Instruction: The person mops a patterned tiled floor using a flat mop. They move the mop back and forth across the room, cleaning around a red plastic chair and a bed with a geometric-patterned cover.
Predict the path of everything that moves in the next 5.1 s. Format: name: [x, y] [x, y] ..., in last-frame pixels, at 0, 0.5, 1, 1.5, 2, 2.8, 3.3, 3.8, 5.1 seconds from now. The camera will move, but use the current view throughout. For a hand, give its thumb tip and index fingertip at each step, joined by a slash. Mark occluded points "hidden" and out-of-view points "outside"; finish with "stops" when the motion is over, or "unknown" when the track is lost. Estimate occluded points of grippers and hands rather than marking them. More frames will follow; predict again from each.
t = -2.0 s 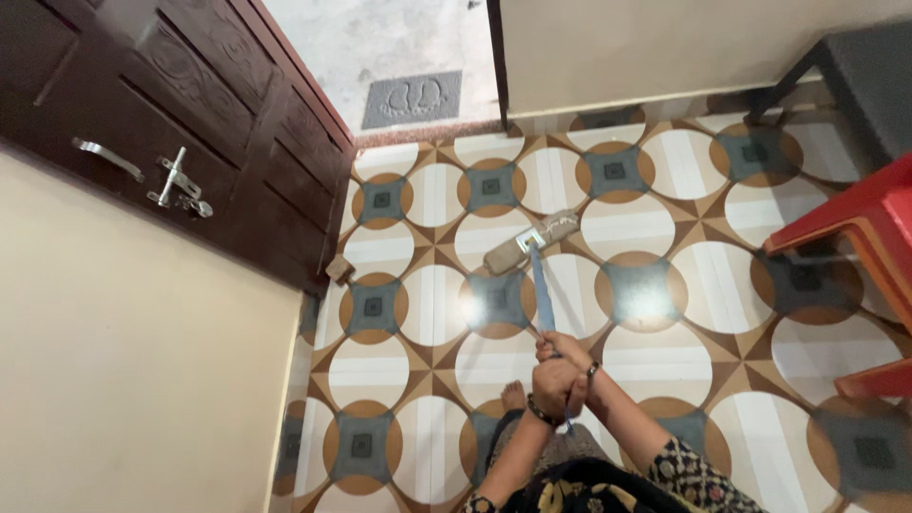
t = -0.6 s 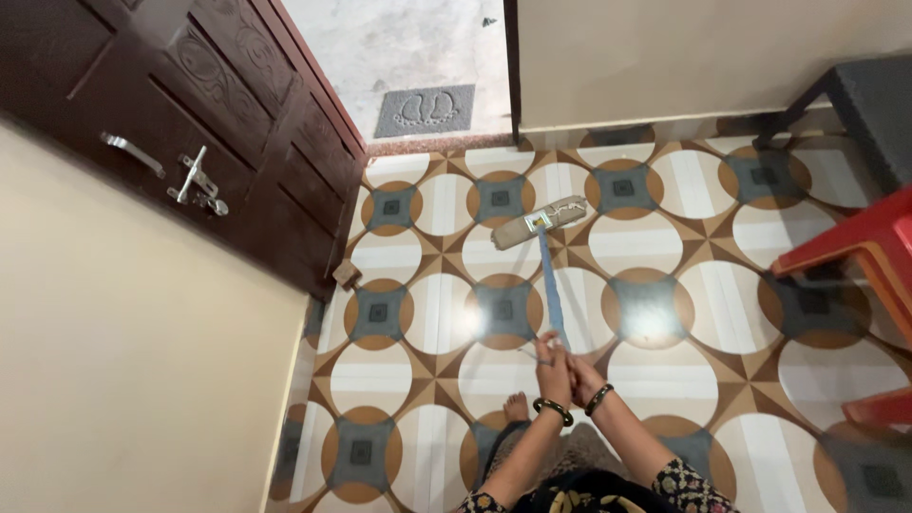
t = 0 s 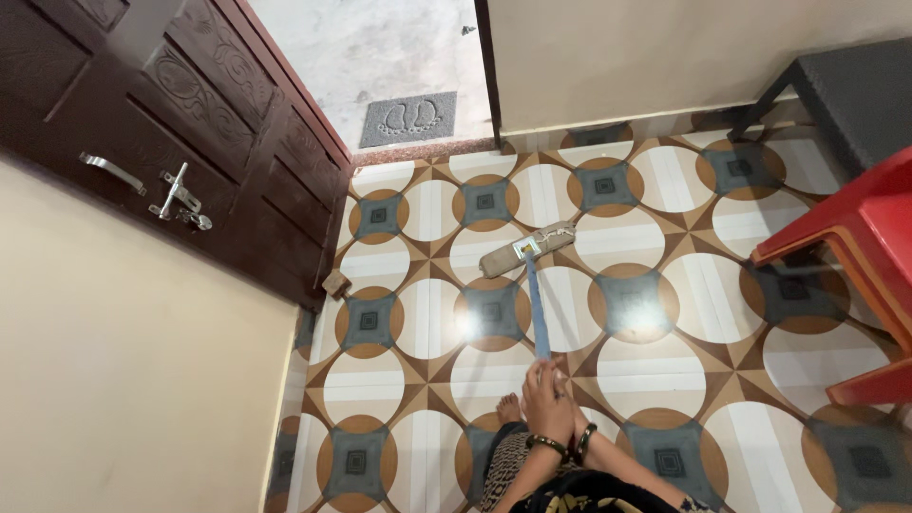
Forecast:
flat mop with blue handle: [536, 305] [527, 255] [526, 218] [544, 265] [571, 331] [540, 258] [529, 221] [547, 276] [550, 300]
left hand: [559, 382]/[558, 361] [543, 318]/[553, 313] [523, 272]/[514, 254] [543, 329]/[560, 332] [610, 384]/[630, 397] [540, 322]/[558, 326] [527, 294]/[539, 293] [561, 342]/[576, 343] [576, 359]/[597, 364]
right hand: [550, 368]/[524, 366] [536, 314]/[524, 311] [529, 270]/[526, 272] [553, 328]/[567, 324] [617, 427]/[621, 403] [562, 322]/[566, 323] [531, 286]/[551, 283] [551, 346]/[578, 348] [563, 359]/[580, 373]

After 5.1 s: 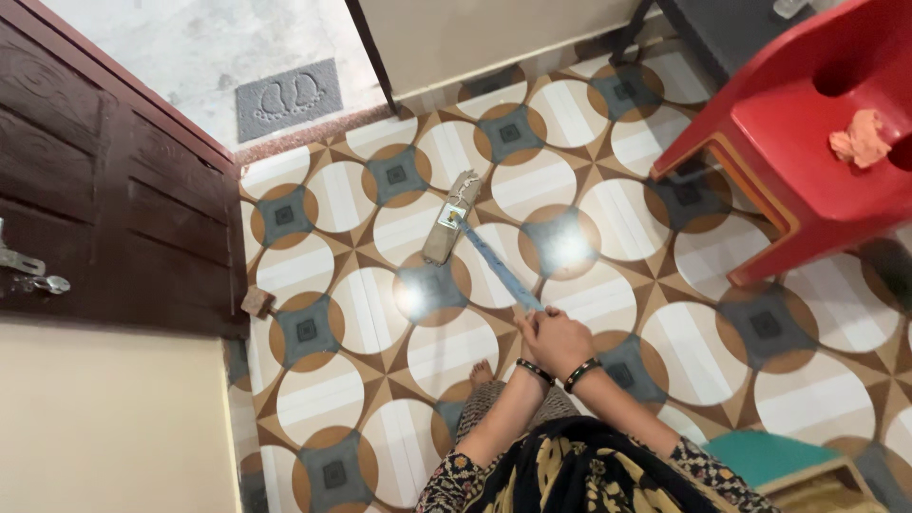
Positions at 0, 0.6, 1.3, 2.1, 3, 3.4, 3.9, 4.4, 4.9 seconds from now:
flat mop with blue handle: [494, 262] [468, 202] [535, 281] [537, 308] [487, 213] [547, 285] [595, 338] [554, 257] [518, 191]
left hand: [532, 311]/[553, 311] [492, 269]/[513, 260] [585, 338]/[617, 335] [592, 374]/[618, 394] [525, 278]/[530, 278] [612, 356]/[619, 360] [664, 426]/[672, 436] [602, 334]/[605, 338] [555, 254]/[558, 258]
right hand: [521, 322]/[540, 329] [498, 271]/[506, 269] [600, 358]/[589, 339] [609, 416]/[598, 383] [526, 301]/[528, 280] [613, 380]/[610, 369] [670, 469]/[671, 444] [598, 362]/[604, 344] [547, 268]/[553, 269]

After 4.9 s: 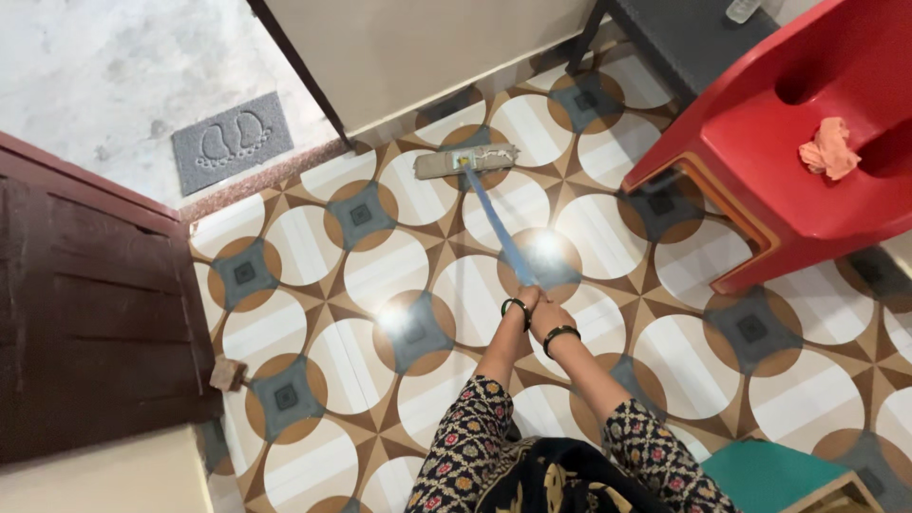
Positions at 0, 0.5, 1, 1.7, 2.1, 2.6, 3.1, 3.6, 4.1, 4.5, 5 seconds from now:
flat mop with blue handle: [497, 224] [539, 276] [633, 371] [614, 309] [573, 207] [574, 189] [603, 290] [640, 350] [620, 270] [595, 160] [603, 192]
left hand: [546, 285]/[549, 287] [593, 348]/[593, 355] [692, 457]/[707, 484] [658, 386]/[658, 391] [613, 276]/[611, 281] [615, 262]/[595, 260] [653, 369]/[646, 369] [696, 433]/[696, 437] [666, 353]/[666, 362] [640, 230]/[641, 240] [641, 281]/[627, 281]
right hand: [539, 306]/[545, 304] [588, 378]/[589, 361] [703, 510]/[700, 496] [666, 428]/[663, 419] [615, 303]/[616, 299] [600, 283]/[602, 283] [654, 409]/[655, 389] [717, 494]/[717, 454] [681, 396]/[681, 370] [642, 251]/[643, 246] [635, 311]/[635, 308]

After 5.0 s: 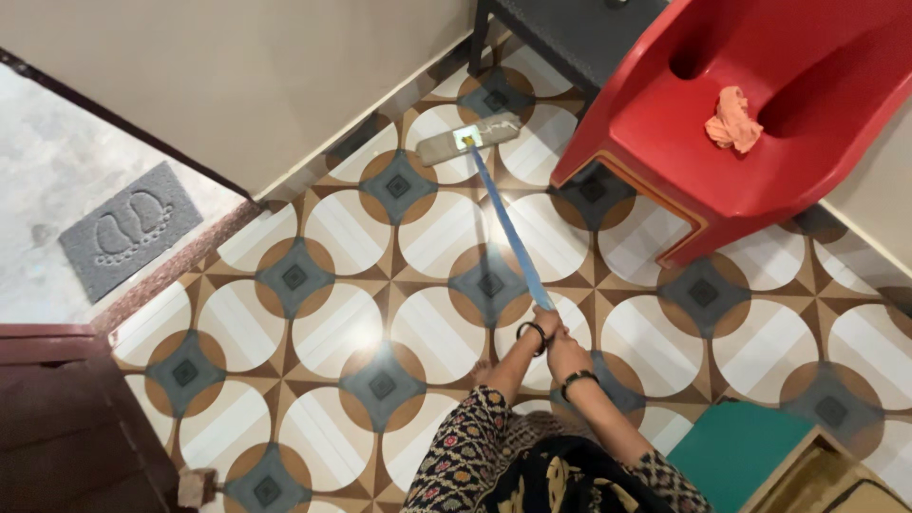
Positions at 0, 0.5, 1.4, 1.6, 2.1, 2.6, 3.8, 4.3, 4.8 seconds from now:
flat mop with blue handle: [506, 225] [560, 344] [559, 322] [539, 277] [532, 283] [606, 411] [481, 314] [480, 311] [566, 466]
left hand: [560, 304]/[550, 305] [636, 423]/[641, 427] [612, 404]/[612, 405] [586, 349]/[587, 353] [575, 345]/[579, 349] [686, 476]/[710, 493] [536, 371]/[546, 376] [544, 371]/[555, 376] [687, 495]/outside
right hand: [557, 338]/[560, 333] [644, 485]/[642, 459] [630, 458]/[627, 437] [598, 395]/[596, 375] [585, 390]/[581, 365] outside [550, 409]/[543, 393] [558, 411]/[549, 389] outside

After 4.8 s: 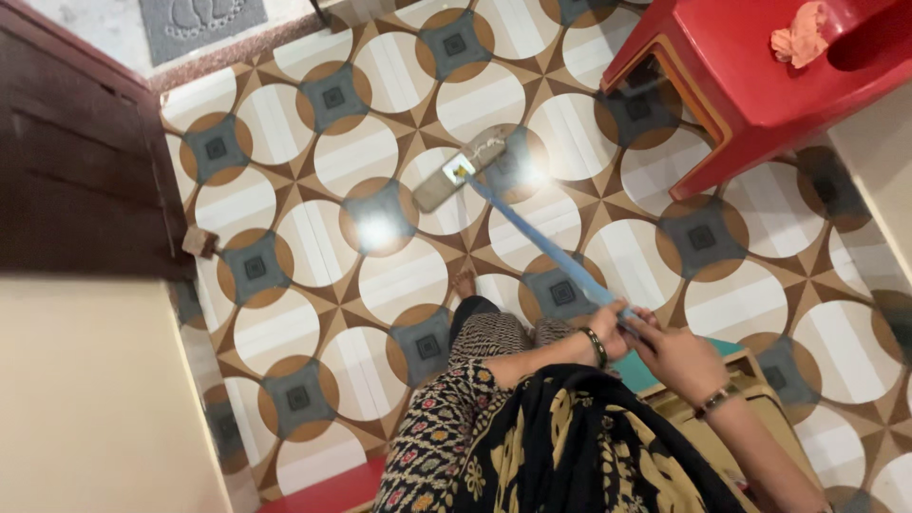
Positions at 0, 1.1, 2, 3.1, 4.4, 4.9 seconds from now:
flat mop with blue handle: [539, 239] [432, 146] [416, 198] [423, 237] [395, 215] [449, 250]
left hand: [627, 295]/[642, 309] [486, 185]/[502, 189] [496, 232]/[504, 234] [514, 265]/[526, 263] [474, 238]/[492, 229] [559, 258]/[573, 265]
right hand: [635, 345]/[632, 322] [501, 218]/[500, 214] [516, 265]/[507, 253] [528, 300]/[522, 290] [471, 259]/[478, 239] [560, 303]/[560, 287]

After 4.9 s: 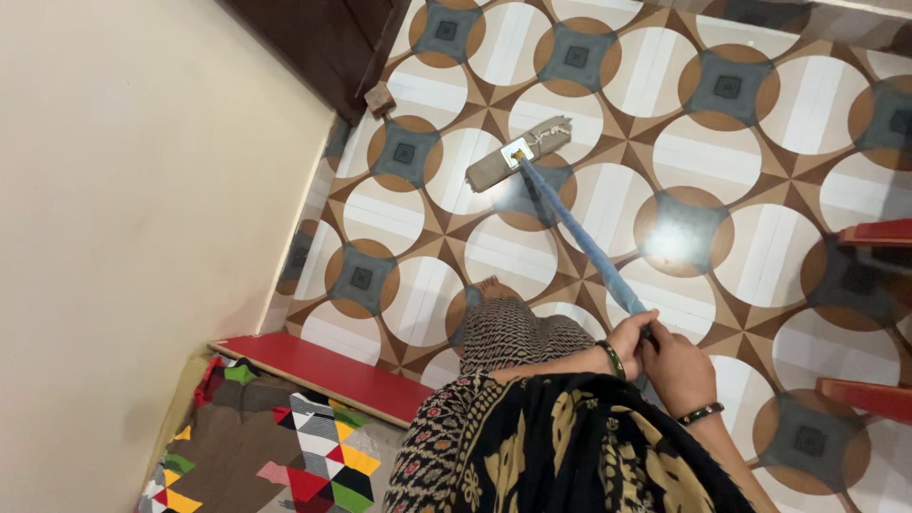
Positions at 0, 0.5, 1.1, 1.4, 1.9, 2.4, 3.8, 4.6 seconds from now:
flat mop with blue handle: [576, 231] [566, 206] [535, 100] [539, 96] [549, 194] [565, 235] [526, 131] [561, 247]
left hand: [656, 309]/[663, 324] [644, 292]/[648, 303] [570, 185]/[576, 184] [574, 198]/[578, 196] [605, 266]/[623, 276] [635, 322]/[648, 332] [554, 225]/[575, 228] [617, 335]/[636, 349]
right hand: [646, 340]/[654, 328] [632, 310]/[639, 305] [571, 191]/[570, 180] [578, 178]/[579, 162] [603, 287]/[602, 280] [635, 339]/[633, 329] [561, 213]/[562, 196] [619, 361]/[613, 351]

